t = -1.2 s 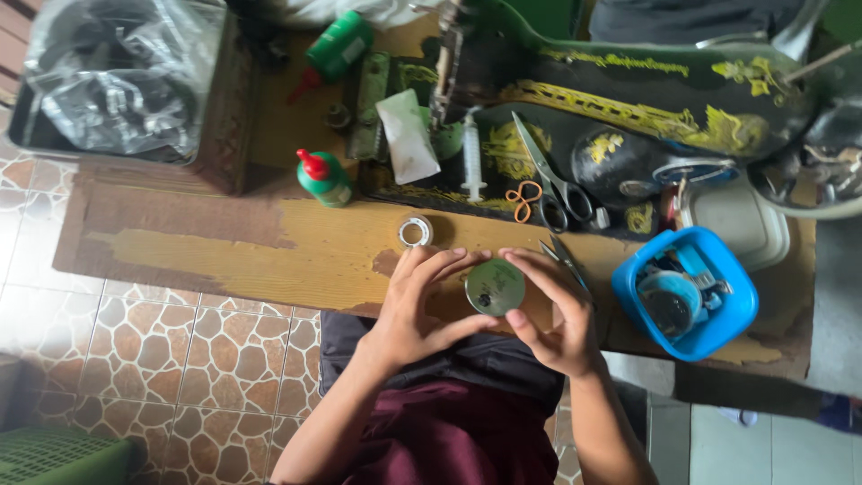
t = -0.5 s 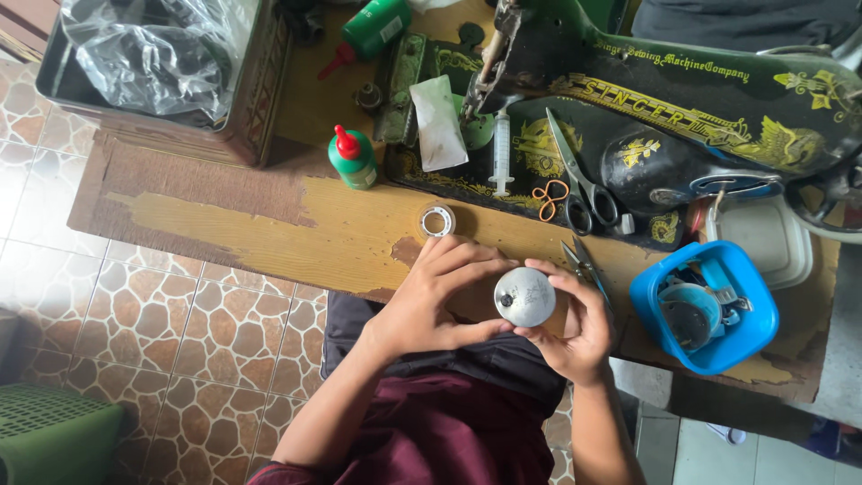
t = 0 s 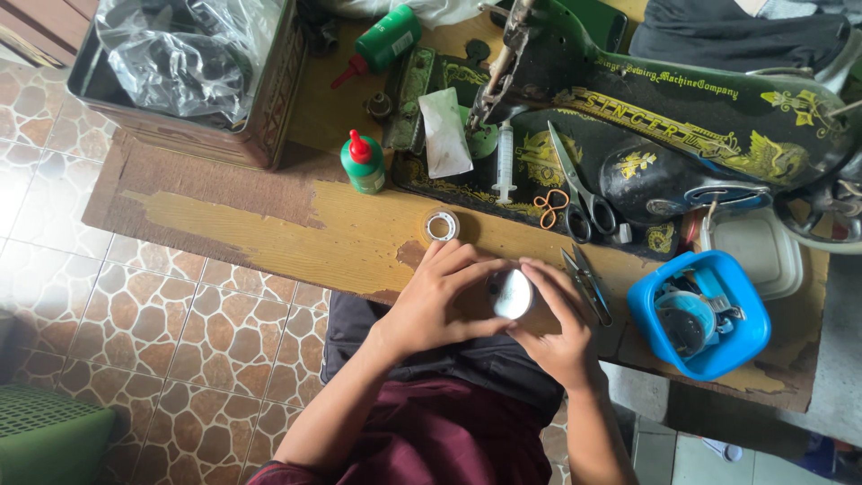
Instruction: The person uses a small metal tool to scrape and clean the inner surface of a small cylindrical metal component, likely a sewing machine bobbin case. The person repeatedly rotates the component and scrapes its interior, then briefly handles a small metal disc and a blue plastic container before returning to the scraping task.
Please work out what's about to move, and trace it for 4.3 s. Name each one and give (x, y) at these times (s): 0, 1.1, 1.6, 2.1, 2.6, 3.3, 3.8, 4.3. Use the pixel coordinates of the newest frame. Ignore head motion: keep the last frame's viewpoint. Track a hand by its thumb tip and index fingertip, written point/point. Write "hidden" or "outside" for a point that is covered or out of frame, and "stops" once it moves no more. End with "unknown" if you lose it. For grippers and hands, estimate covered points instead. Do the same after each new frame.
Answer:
round metal disc with a hole: (509, 292) (519, 294) (521, 292) (542, 282) (677, 312) (694, 305) (679, 301) (688, 305)
left hand: (507, 329)/(509, 264) (507, 334)/(496, 260) (508, 328)/(496, 247) (524, 322)/(521, 257) (653, 349)/(670, 279) (684, 342)/(682, 273) (678, 335)/(671, 259) (684, 339)/(674, 269)
right hand: (503, 317)/(526, 266) (504, 315)/(540, 273) (509, 323)/(548, 275) (535, 314)/(574, 269) (684, 329)/(719, 316) (701, 324)/(728, 313) (689, 320)/(712, 310) (693, 313)/(719, 315)

